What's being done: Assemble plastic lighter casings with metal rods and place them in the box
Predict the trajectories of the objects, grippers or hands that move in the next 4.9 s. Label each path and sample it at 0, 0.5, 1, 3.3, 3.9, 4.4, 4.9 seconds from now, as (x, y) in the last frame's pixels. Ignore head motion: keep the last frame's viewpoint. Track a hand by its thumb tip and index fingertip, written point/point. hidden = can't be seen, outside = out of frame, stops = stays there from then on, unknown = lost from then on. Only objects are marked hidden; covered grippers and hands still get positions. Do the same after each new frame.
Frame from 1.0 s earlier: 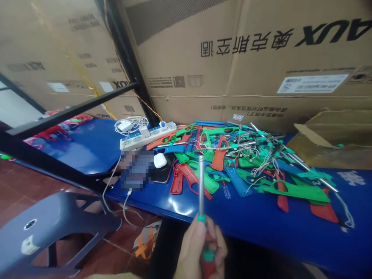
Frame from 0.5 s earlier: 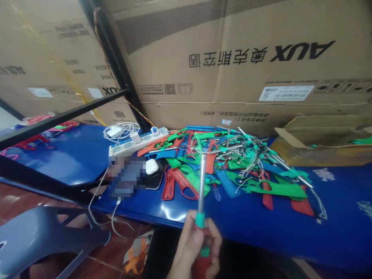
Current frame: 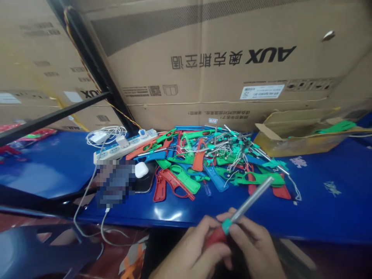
red lighter with metal rod: (224, 230) (245, 230) (249, 235) (188, 178) (172, 179) (171, 178) (167, 175)
left hand: (229, 244)/(227, 233) (238, 257)/(232, 243) (252, 272)/(246, 246) (185, 175)/(195, 190) (170, 175)/(179, 179) (168, 175)/(178, 175) (165, 176)/(175, 176)
right hand: (224, 226)/(214, 219) (254, 215)/(242, 221) (257, 215)/(248, 226) unknown

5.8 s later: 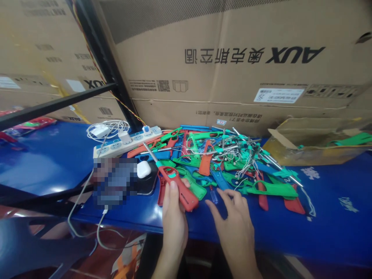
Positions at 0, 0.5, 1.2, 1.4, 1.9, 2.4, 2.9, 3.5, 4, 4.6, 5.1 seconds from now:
red lighter with metal rod: (170, 177) (175, 178) (182, 177) stops
small screwdriver: (213, 195) (266, 208) (236, 205) (235, 204) (236, 206) (233, 207) (235, 212) (231, 209) (232, 210) (228, 207) (229, 212)
left hand: (175, 180)/(181, 178) (179, 180)/(184, 178) (190, 179)/(193, 180) (191, 179)/(195, 182) (194, 181)/(196, 180) (193, 183)/(192, 177) (192, 184)/(193, 179) (191, 183)/(197, 187) (192, 183)/(199, 194) (189, 181)/(195, 187) (189, 184)/(194, 185)
right hand: (211, 199)/(216, 191) (279, 206)/(274, 203) (255, 201)/(247, 195) (253, 200)/(246, 194) (250, 203)/(246, 187) (251, 206)/(249, 193) (241, 209)/(248, 202) (243, 208)/(243, 196) (241, 207)/(243, 202) (240, 208)/(239, 191) (233, 209)/(237, 195)

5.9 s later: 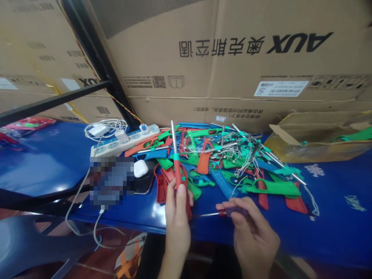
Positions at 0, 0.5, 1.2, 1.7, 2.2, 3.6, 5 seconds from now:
red lighter with metal rod: (178, 175) (176, 175) (178, 175) (178, 174) (174, 179) (271, 201) (248, 195)
small screwdriver: (223, 212) (220, 210) (220, 214) (221, 212) (231, 212) (224, 207) (224, 207)
left hand: (182, 183)/(187, 181) (180, 181)/(185, 181) (180, 182)/(184, 182) (180, 182)/(184, 180) (177, 188)/(181, 181) (137, 198)/(137, 192) (165, 213)/(168, 207)
right hand: (233, 212)/(233, 197) (236, 212)/(228, 198) (229, 215)/(233, 205) (229, 209)/(236, 206) (239, 223)/(232, 218) (266, 201)/(262, 193) (246, 199)/(248, 207)

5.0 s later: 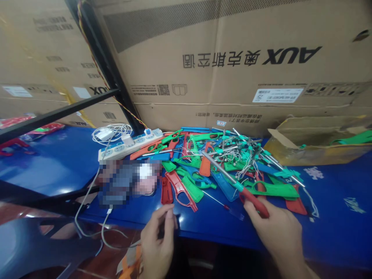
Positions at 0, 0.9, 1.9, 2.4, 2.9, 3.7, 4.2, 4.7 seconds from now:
red lighter with metal rod: (249, 197) (244, 198) outside hidden hidden hidden hidden hidden
red casing half: (180, 190) (180, 190) (180, 190) (180, 190) (180, 190) (180, 190) (180, 190) (176, 183)
open cardboard box: (317, 143) (317, 143) (317, 143) (317, 143) (321, 144) (330, 146) stops
left hand: (169, 213)/(172, 207) (177, 213)/(179, 208) (180, 213)/(183, 206) (180, 213)/(184, 207) (180, 214)/(184, 208) (175, 199)/(176, 191) (205, 234)/(210, 206) (193, 197)/(201, 184)
right hand: (247, 201)/(249, 208) (244, 201)/(252, 214) outside/(367, 118) unknown

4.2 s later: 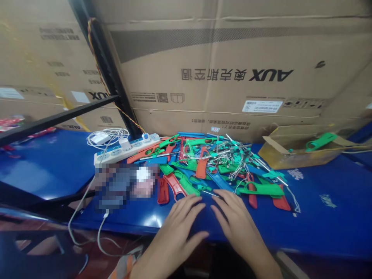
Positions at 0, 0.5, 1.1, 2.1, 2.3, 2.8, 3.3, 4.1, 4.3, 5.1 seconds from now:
red casing half: (176, 187) (174, 185) (186, 198) (196, 192) (185, 187) (174, 192) (168, 191) (159, 196) stops
red casing half: (163, 192) (163, 192) (164, 192) (205, 208) stops
metal rod with wires: (153, 157) (153, 157) (153, 157) (153, 157) (153, 157) (153, 157) (153, 157) (153, 157) (160, 154) (182, 119)
left hand: (202, 233)/(206, 206) (190, 198)/(197, 185) (173, 225)/(175, 207) (206, 230)/(213, 212) (197, 229)/(204, 213) (172, 201)/(173, 187) (165, 201)/(169, 186) (168, 161)/(167, 152) (170, 155)/(172, 152) (184, 123)/(189, 120)
right hand: (215, 207)/(210, 198) (215, 207)/(210, 199) (211, 213)/(207, 202) (217, 192)/(212, 189) (203, 185)/(198, 183) (227, 202)/(225, 187) (224, 207)/(218, 202) (210, 225)/(206, 210) (211, 223)/(207, 209) (227, 207)/(223, 193)

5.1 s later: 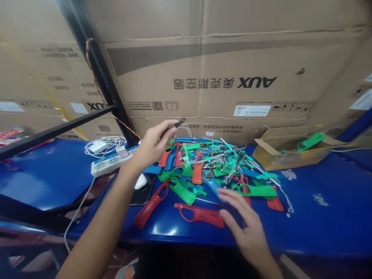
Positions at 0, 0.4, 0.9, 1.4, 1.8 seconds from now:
metal rod with wires: (174, 126) (196, 147) (196, 155) (198, 158) (198, 159)
left hand: (176, 131)/(181, 127) (196, 152)/(204, 147) (195, 162)/(202, 156) (195, 164)/(201, 159) (197, 165)/(200, 160)
right hand: (221, 211)/(216, 197) (208, 156)/(204, 137) (203, 169)/(200, 165) (212, 163)/(209, 166) (212, 163)/(209, 166)

